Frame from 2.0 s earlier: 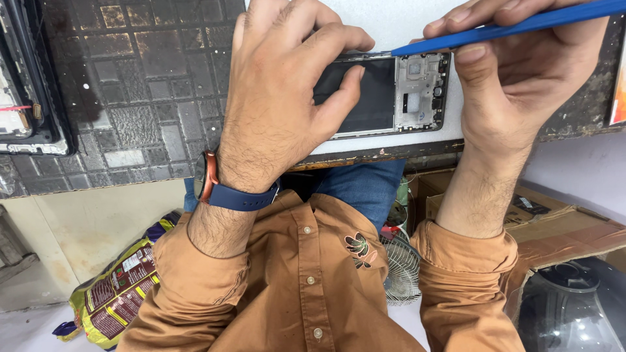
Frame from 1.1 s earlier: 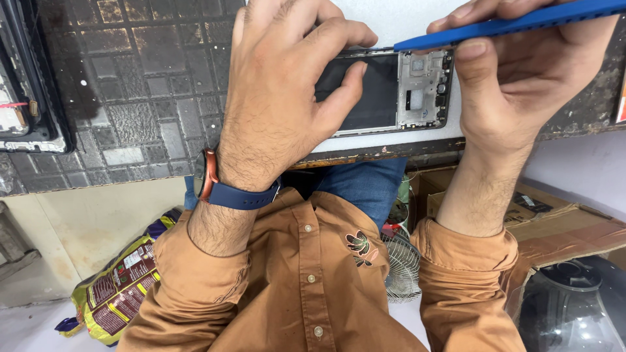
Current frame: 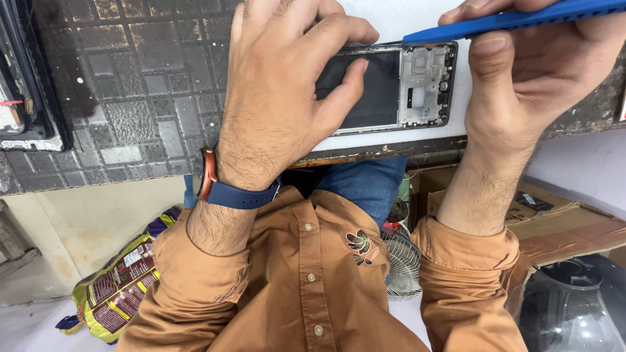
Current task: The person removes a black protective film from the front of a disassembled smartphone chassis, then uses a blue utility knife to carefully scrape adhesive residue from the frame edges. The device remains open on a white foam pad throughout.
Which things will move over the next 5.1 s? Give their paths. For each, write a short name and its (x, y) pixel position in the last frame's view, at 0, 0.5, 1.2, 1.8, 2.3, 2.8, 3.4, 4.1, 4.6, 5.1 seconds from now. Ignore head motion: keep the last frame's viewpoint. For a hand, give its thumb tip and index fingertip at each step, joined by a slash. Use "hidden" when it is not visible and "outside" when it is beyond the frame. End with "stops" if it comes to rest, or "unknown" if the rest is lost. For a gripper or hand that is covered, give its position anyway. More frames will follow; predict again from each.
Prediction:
blue utility knife: (516, 21) (512, 20) (512, 49) (520, 19) (530, 11) outside outside (557, 1) (572, 1) (588, 16)
left hand: (352, 67)/(358, 47) (353, 67)/(360, 44) (349, 66)/(361, 44) (351, 64)/(358, 43) (352, 68)/(357, 43) (348, 80)/(355, 31) (328, 44)/(323, 7) (334, 45)/(335, 16) (334, 41)/(335, 19) (331, 42)/(331, 23)
right hand: (479, 48)/(528, 3) (469, 45)/(517, 11) (456, 51)/(497, 33) (480, 46)/(526, 10) (504, 38)/outside outside outside outside outside outside

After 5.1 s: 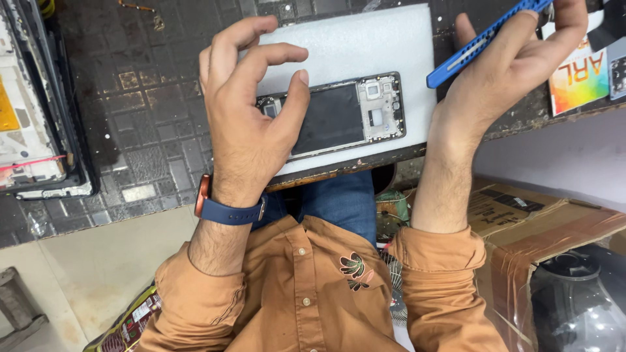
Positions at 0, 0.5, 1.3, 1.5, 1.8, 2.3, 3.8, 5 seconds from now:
blue utility knife: (487, 39) (482, 37) (482, 31) (483, 22) outside outside outside hidden
left hand: (300, 80)/(298, 67) (297, 83)/(296, 64) (298, 83)/(296, 65) (299, 83)/(298, 68) (298, 86)/(296, 68) (301, 86)/(298, 71) (300, 82)/(296, 72) (312, 119)/(315, 81)
right hand: (530, 20)/outside (518, 10)/outside (534, 9)/outside (533, 10)/outside (535, 10)/(533, 2) (520, 4)/(522, 2) outside (487, 2)/outside

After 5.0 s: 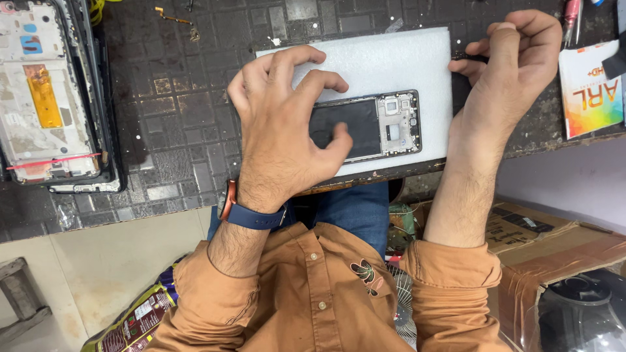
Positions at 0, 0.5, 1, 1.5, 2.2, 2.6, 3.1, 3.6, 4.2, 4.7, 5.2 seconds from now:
left hand: (332, 132)/(337, 96) (337, 127)/(337, 97) (370, 173)/(345, 92) (363, 175)/(353, 97) (363, 173)/(361, 89) (363, 171)/(362, 68) (419, 291)/(400, 238) (410, 267)/(393, 225) (288, 128)/(272, 120) (281, 133)/(261, 139) (273, 136)/(260, 148)
right hand: (505, 29)/(509, 21) (505, 30)/(509, 22) (505, 27)/(506, 21) (500, 23)/(500, 26) (502, 20)/(499, 24) (502, 18)/(502, 24) (498, 16)/(495, 19) (498, 24)/(497, 24) (498, 27)/(498, 26) (497, 19)/(495, 27) (494, 17)/(492, 23)

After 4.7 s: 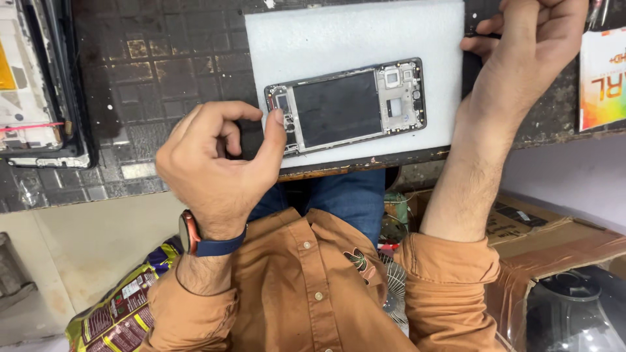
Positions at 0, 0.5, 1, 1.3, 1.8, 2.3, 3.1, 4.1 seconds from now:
left hand: (275, 110)/(252, 116) (266, 113)/(251, 126) (248, 111)/(244, 131) (249, 110)/(244, 130) (249, 108)/(252, 111) (247, 107)/(249, 112) (311, 159)/(262, 97) (312, 157)/(259, 92)
right hand: outside outside outside outside (525, 6)/outside outside outside (375, 80)/(371, 49)

